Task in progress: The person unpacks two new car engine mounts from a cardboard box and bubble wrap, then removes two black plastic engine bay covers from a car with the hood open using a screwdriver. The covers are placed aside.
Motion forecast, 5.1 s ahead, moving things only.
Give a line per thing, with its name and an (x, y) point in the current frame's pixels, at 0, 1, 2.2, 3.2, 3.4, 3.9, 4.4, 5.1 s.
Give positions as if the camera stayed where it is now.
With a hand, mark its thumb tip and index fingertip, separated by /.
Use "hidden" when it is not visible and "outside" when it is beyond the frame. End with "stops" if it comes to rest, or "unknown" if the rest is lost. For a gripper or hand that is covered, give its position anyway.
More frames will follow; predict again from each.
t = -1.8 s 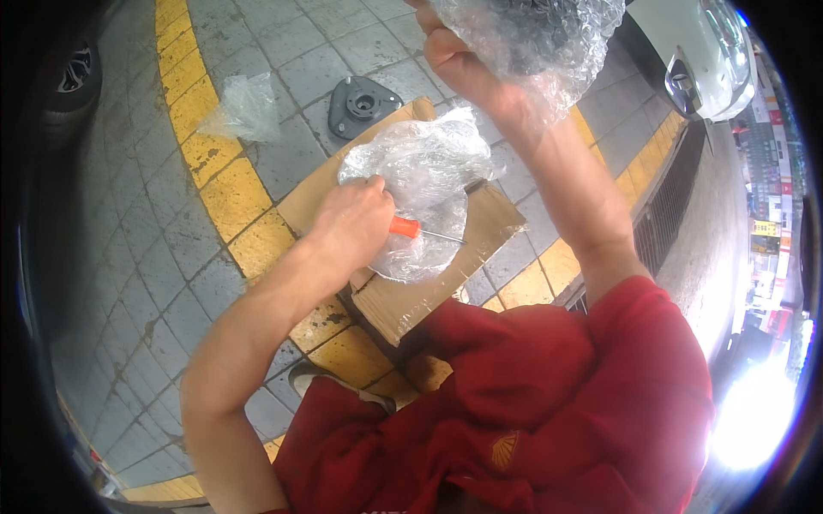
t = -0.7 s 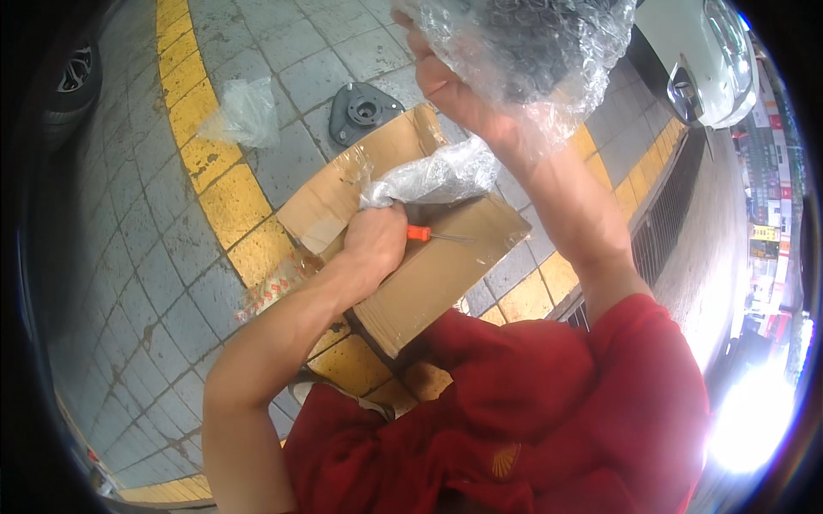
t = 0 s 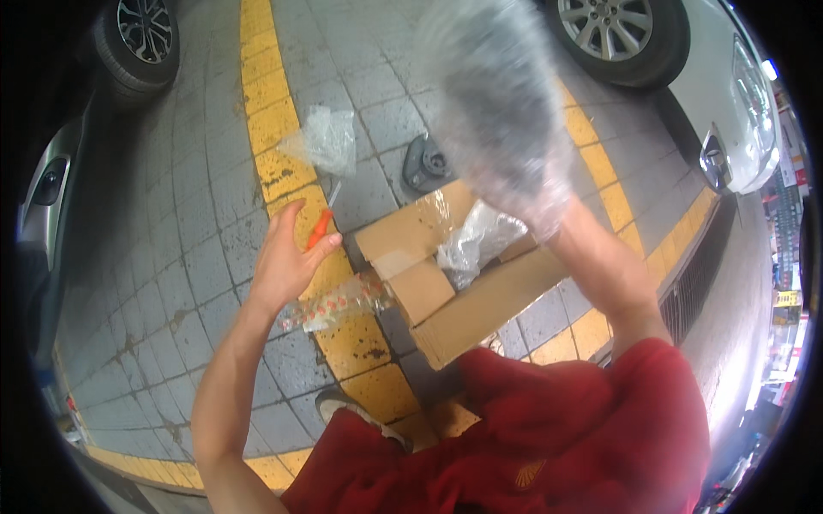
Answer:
orange-handled screwdriver: (324, 221) (317, 162) stops
black engine mount: (495, 109) (309, 288) hidden (312, 228) (346, 228) (359, 255) (372, 249) (371, 261)
bubble wrap bag: (495, 116) (270, 268) (291, 251) (291, 206) (327, 196) (342, 236) (345, 225) (334, 232)
left hand: (335, 228)/(305, 206) (314, 220)/(342, 205) unknown
right hand: (516, 92)/(457, 93) (330, 284)/(273, 247) (353, 173)/(336, 151) (342, 225)/(350, 247) (357, 240)/(359, 256) (371, 269)/(386, 271) (407, 230)/(399, 245) (424, 233)/(399, 249)

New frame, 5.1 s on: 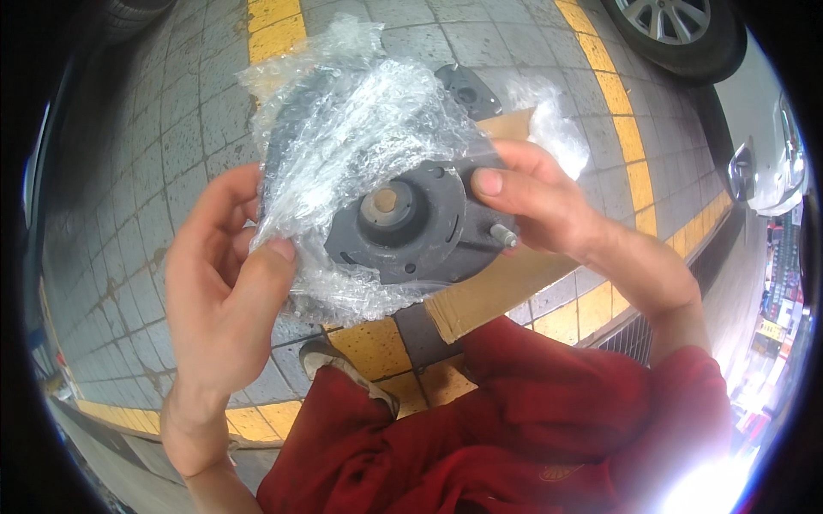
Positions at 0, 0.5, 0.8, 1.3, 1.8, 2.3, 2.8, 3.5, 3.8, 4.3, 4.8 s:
black engine mount: (388, 199) (384, 203) (374, 194) (367, 180) (385, 152) (329, 179) (402, 103) (435, 83) (426, 80) (427, 77) (435, 42)
bubble wrap bag: (341, 154) (346, 153) (349, 145) (347, 183) (325, 147) (309, 103) (319, 126) (335, 126) (338, 125) (351, 108) (384, 31)
left hand: (277, 242)/(274, 171) (271, 257)/(260, 172) (269, 225)/(264, 161) (328, 237)/(296, 144) (235, 166)/(237, 162) (300, 148)/(313, 135) (281, 84)/(309, 68) (265, 89)/(329, 70) (263, 93)/(326, 72) (271, 77)/(336, 53) (262, 44)/(327, 29)
right hand: (468, 171)/(426, 187) (467, 174)/(425, 189) (447, 177)/(418, 180) (430, 189)/(424, 152) (447, 158)/(436, 166) (415, 182)/(393, 197) (444, 128)/(441, 169) (464, 116)/(463, 170) (459, 113)/(465, 170) (453, 118)/(482, 176) (479, 84)/(472, 119)

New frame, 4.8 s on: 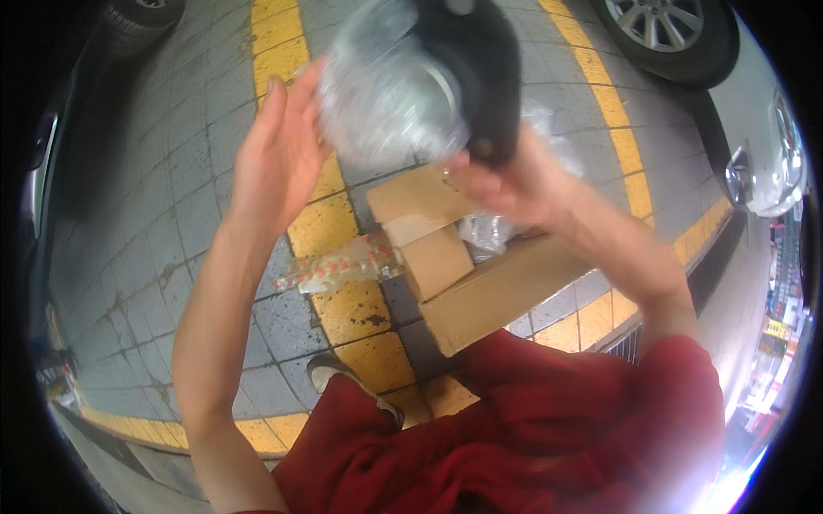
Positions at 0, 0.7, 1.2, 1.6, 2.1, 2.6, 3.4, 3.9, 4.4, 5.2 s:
orange-handled screwdriver: hidden (323, 93) (270, 268) (262, 411) outside hidden outside outside hidden hidden
black engine mount: (431, 75) (484, 125) (504, 153) (504, 153) (504, 153) hidden hidden hidden hidden hidden
bubble wrap bag: (379, 90) (460, 91) (501, 115) (501, 115) (501, 115) hidden hidden hidden hidden hidden
left hand: (269, 81)/(329, 63) (341, 119)/(344, 114) (344, 118)/(343, 111) (277, 424)/(277, 422) outside outside outside outside outside unknown
right hand: (473, 114)/(466, 149) (505, 113)/(500, 104) (530, 136)/(518, 116) (584, 177)/(585, 149) outside/(568, 481) outside outside unknown

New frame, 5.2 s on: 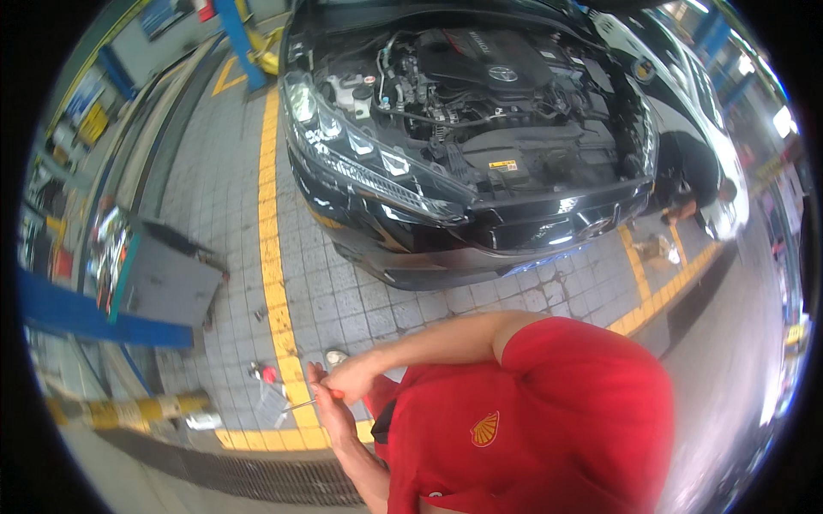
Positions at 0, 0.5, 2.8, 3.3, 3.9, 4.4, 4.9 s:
orange-handled screwdriver: (321, 397) (251, 239) (185, 16) hidden hidden hidden (351, 19)
left hand: (311, 385)/(310, 366) (70, 258)/(73, 258) unknown
right hand: (347, 404)/(334, 396) (236, 253)/(247, 248) (171, 12)/(189, 6) outside (190, 7)/outside outside (351, 15)/(363, 16)

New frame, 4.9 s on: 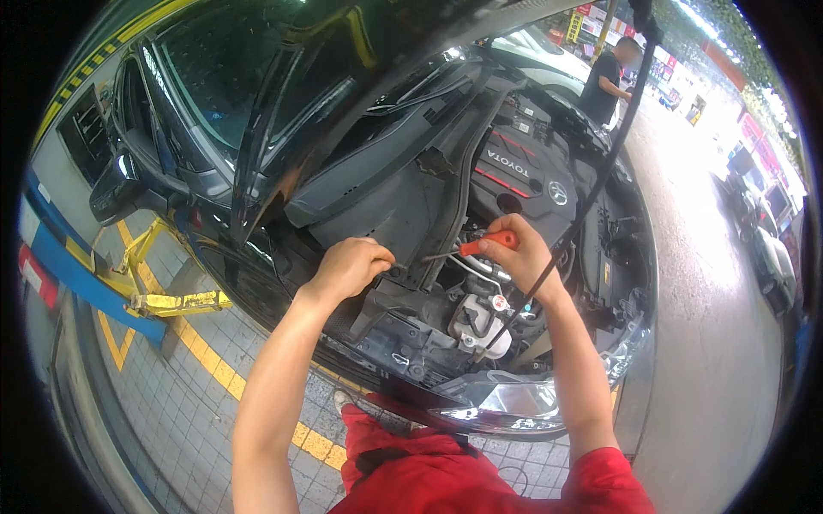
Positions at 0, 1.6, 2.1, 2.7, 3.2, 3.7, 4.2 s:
orange-handled screwdriver: (473, 247) (439, 252) (432, 245) (418, 237) stops
right hand: (484, 243)/(493, 232) (440, 245)/(454, 238) (435, 236)/(446, 227) (420, 229)/(418, 222) (416, 238)/(415, 229) (422, 239)/(418, 228) (423, 240)/(420, 227)

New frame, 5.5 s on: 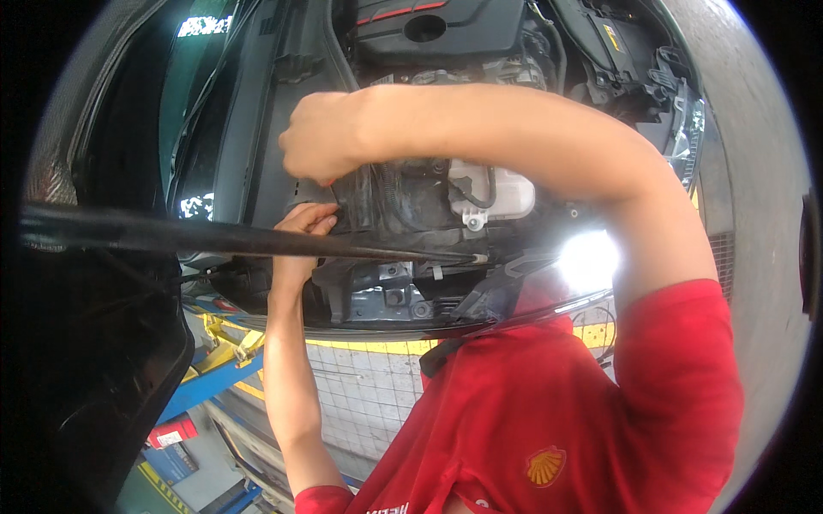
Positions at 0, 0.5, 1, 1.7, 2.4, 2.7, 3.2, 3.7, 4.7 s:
orange-handled screwdriver: (331, 188) (337, 161) (361, 122) (486, 136) (486, 125) (496, 111) (404, 129) (413, 149) (381, 151)
small black plastic clip: (339, 208) (338, 213) hidden hidden hidden (286, 206) (255, 270) hidden hidden
left hand: (331, 221)/(330, 207) (335, 220)/(327, 210) (339, 214)/(327, 210) (336, 214)/(330, 206) (328, 210)/(325, 210) (280, 203)/(283, 189) (232, 255)/(247, 247) (314, 242)/(296, 223) (292, 236)/(281, 237)
right hand: (327, 174)/(322, 162) (338, 159)/(334, 144) (374, 120)/(373, 103) (508, 143)/(504, 133) (508, 131)/(502, 146) (505, 129)/(506, 146) (377, 151)/(384, 162) (384, 165)/(386, 167) (346, 178)/(347, 172)

